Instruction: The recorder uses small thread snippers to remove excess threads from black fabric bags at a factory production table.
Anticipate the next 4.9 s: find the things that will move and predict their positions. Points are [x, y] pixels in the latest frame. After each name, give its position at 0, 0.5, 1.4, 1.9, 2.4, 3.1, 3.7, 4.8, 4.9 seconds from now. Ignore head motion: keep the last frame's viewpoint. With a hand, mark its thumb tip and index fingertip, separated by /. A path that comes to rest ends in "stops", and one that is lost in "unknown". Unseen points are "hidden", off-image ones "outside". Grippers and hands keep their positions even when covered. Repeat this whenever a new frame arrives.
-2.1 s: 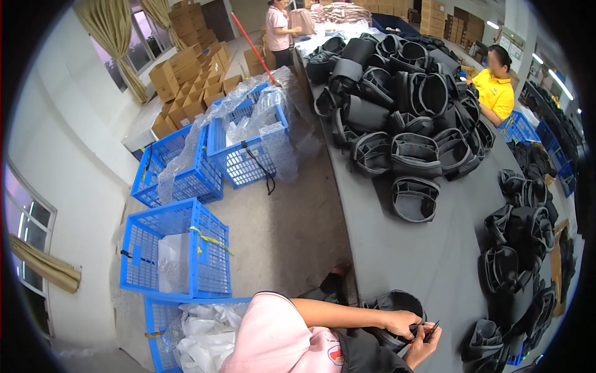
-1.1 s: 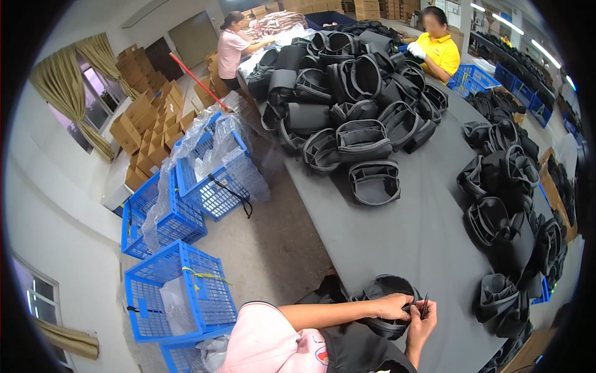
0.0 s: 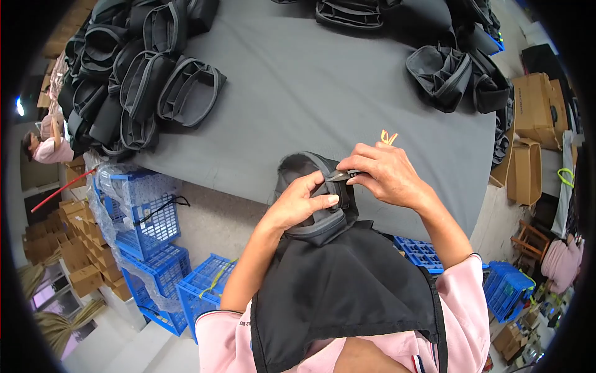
thread snips with orange loop: [345, 174] [358, 172] [343, 195] [394, 171] [382, 170] [383, 153] [388, 147] [357, 165] [356, 163]
black fabric bag: [315, 198] [312, 198] [310, 195] [324, 161] outside outside stops
black fabric bag: outside outside outside outside outside outside [303, 95] [294, 164] [290, 161]
left hand: [336, 200]/[340, 183] [331, 190]/[331, 172] [311, 170]/[317, 169] [306, 131]/[311, 142] outside outside [321, 141]/[317, 128] [329, 207]/[311, 195] [328, 200]/[310, 188]
right hand: [356, 177]/[349, 165] [357, 180]/[353, 163] [351, 199]/[348, 187] [381, 177]/[388, 162] [369, 166]/[368, 162] [370, 146]/[365, 147] [373, 140]/[362, 142] [332, 175]/[340, 167] [330, 176]/[339, 166]

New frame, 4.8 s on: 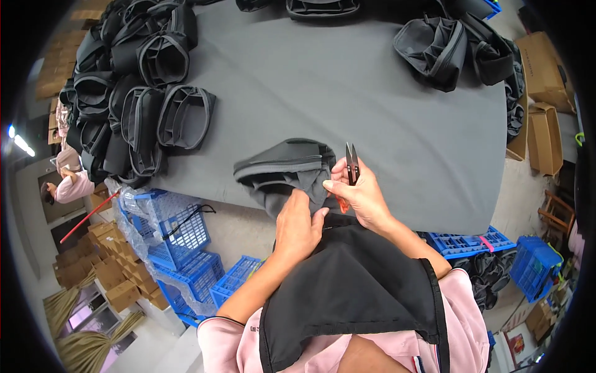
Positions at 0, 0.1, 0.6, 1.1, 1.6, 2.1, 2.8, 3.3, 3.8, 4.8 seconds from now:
thread snips with orange loop: [352, 166] [351, 164] [363, 189] [350, 186] [352, 186] [358, 181] [341, 189] [368, 171] [346, 183] [352, 160]
black fabric bag: [287, 175] [283, 173] [290, 176] [292, 175] [292, 175] [292, 167] [296, 164] [309, 155] [293, 176] [295, 188]
left hand: [329, 212]/[311, 202] [327, 205]/[309, 195] [323, 176]/[320, 174] [328, 177]/[323, 183] [328, 177]/[322, 183] [328, 163]/[321, 165] [333, 159]/[322, 171] [343, 160]/[339, 165] [330, 199]/[317, 189] [346, 197]/[340, 192]
right hand: [326, 181]/[336, 171] [325, 182]/[334, 170] [349, 199]/[358, 177] [354, 189]/[355, 179] [355, 191]/[357, 181] [353, 186]/[357, 177] [346, 197]/[348, 185] [355, 177]/[354, 164] [345, 185]/[343, 182] [338, 154]/[340, 167]

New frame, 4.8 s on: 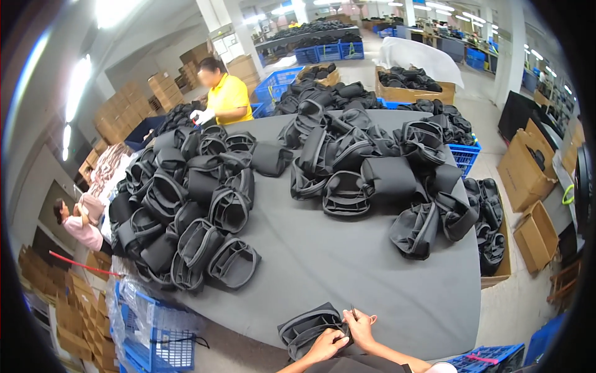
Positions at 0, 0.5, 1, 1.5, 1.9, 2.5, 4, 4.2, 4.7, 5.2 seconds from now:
thread snips with orange loop: [355, 316] [361, 316] [360, 324] [351, 328] [352, 330] [363, 327] [359, 313] [356, 309] [374, 327] [361, 330]
black fabric bag: [312, 331] [313, 331] [318, 321] [321, 324] [321, 324] [322, 325] [319, 311] [318, 312] [324, 331] [326, 331]
left hand: [349, 341]/[344, 340] [341, 334]/[341, 336] [335, 328]/[335, 321] [344, 337]/[343, 327] [345, 337]/[344, 328] [330, 330]/[340, 326] [333, 309]/[339, 308] [346, 302]/[335, 306] [350, 312]/[342, 319] [345, 311]/[339, 319]
right hand: [346, 312]/[346, 321] [352, 315]/[352, 320] [356, 327]/[359, 316] [356, 332]/[354, 323] [355, 333]/[355, 324] [358, 332]/[361, 322] [346, 313]/[352, 309] [348, 311]/[350, 312] [364, 329]/[368, 319] [362, 336]/[364, 324]

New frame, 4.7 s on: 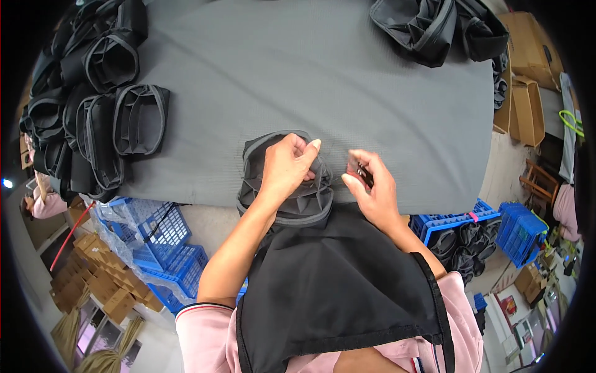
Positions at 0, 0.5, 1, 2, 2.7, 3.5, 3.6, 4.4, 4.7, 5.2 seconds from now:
thread snips with orange loop: [361, 172] [342, 176] [335, 172] [337, 171] [353, 159] [341, 157] [343, 157] [352, 176] stops
black fabric bag: [285, 179] [288, 180] [288, 179] hidden [292, 170] [289, 174] [289, 174] [295, 179] stops
right hand: [346, 174]/[351, 156] [344, 183]/[346, 166] [341, 181]/[339, 166] [341, 177]/[341, 164] [331, 167]/[341, 157] [321, 165]/[333, 158] [321, 164]/[333, 157] [355, 185]/[359, 172] [358, 184]/[359, 174] [363, 182]/[363, 173]

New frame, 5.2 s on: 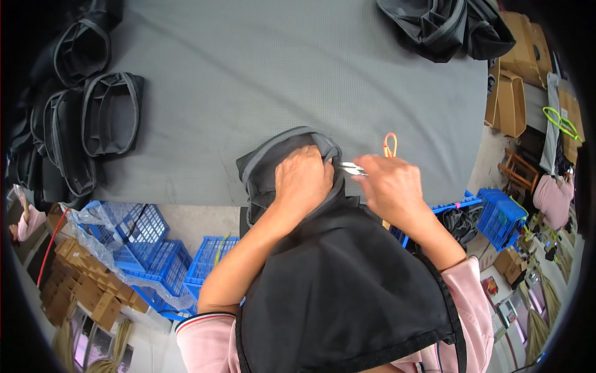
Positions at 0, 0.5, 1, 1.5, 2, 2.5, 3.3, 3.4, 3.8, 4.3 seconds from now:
thread snips with orange loop: [355, 170] [347, 144] [355, 129] [347, 130] [319, 122] [381, 139] [349, 173] [356, 173] [352, 186] [361, 189]
black fabric bag: [291, 174] [287, 169] [289, 171] [283, 167] [286, 164] [274, 162] [269, 176] [270, 177] [275, 175] [283, 171]
left hand: [328, 162]/[313, 163] [335, 172]/[313, 167] [330, 166]/[324, 169] [266, 140]/[275, 138] [305, 155]/[305, 139] [328, 167]/[314, 153] [330, 195]/[319, 169] [333, 194]/[324, 167] [318, 168]/[316, 153] [322, 165]/[320, 149]
right hand: [365, 177]/[366, 168] [333, 143]/[334, 141] [342, 133]/[339, 141] [325, 141]/[330, 137] [324, 132]/[329, 125] [372, 138]/[363, 148] [346, 179]/[349, 167] [347, 178]/[351, 166] [348, 193]/[351, 176] [353, 192]/[360, 181]

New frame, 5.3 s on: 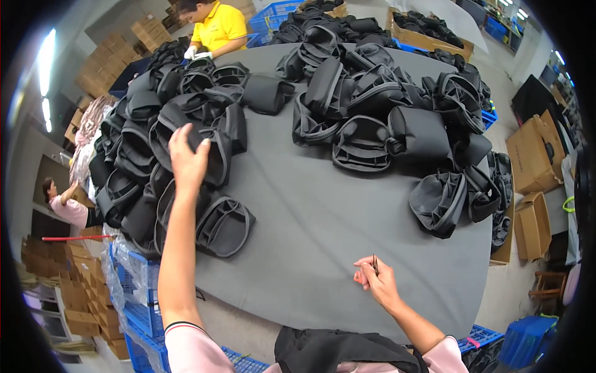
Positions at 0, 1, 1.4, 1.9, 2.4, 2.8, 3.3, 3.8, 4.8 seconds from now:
thread snips with orange loop: [375, 266] [320, 297] [295, 256] [397, 290] [362, 300] [367, 287] [390, 298] [382, 298] [379, 299]
black fabric bag: [184, 131] [278, 249] [272, 178] stops
black fabric bag: [328, 89] [266, 108] [214, 195] [344, 277] [333, 306] [340, 273] [338, 278] stops
left hand: [208, 144]/[188, 125] [253, 134]/[239, 107] [214, 257]/[184, 224] [331, 312]/[343, 304] [340, 292]/[342, 290] [348, 302]/[341, 285] [361, 283]/[352, 278] [363, 282]/[354, 285] [363, 285]/[356, 283]
right hand: [363, 264]/[357, 266] [310, 292]/[303, 299] [290, 258]/[283, 263] [384, 288]/[383, 285] [347, 304]/[352, 295] [354, 293]/[355, 293] [378, 301]/[382, 292] stops

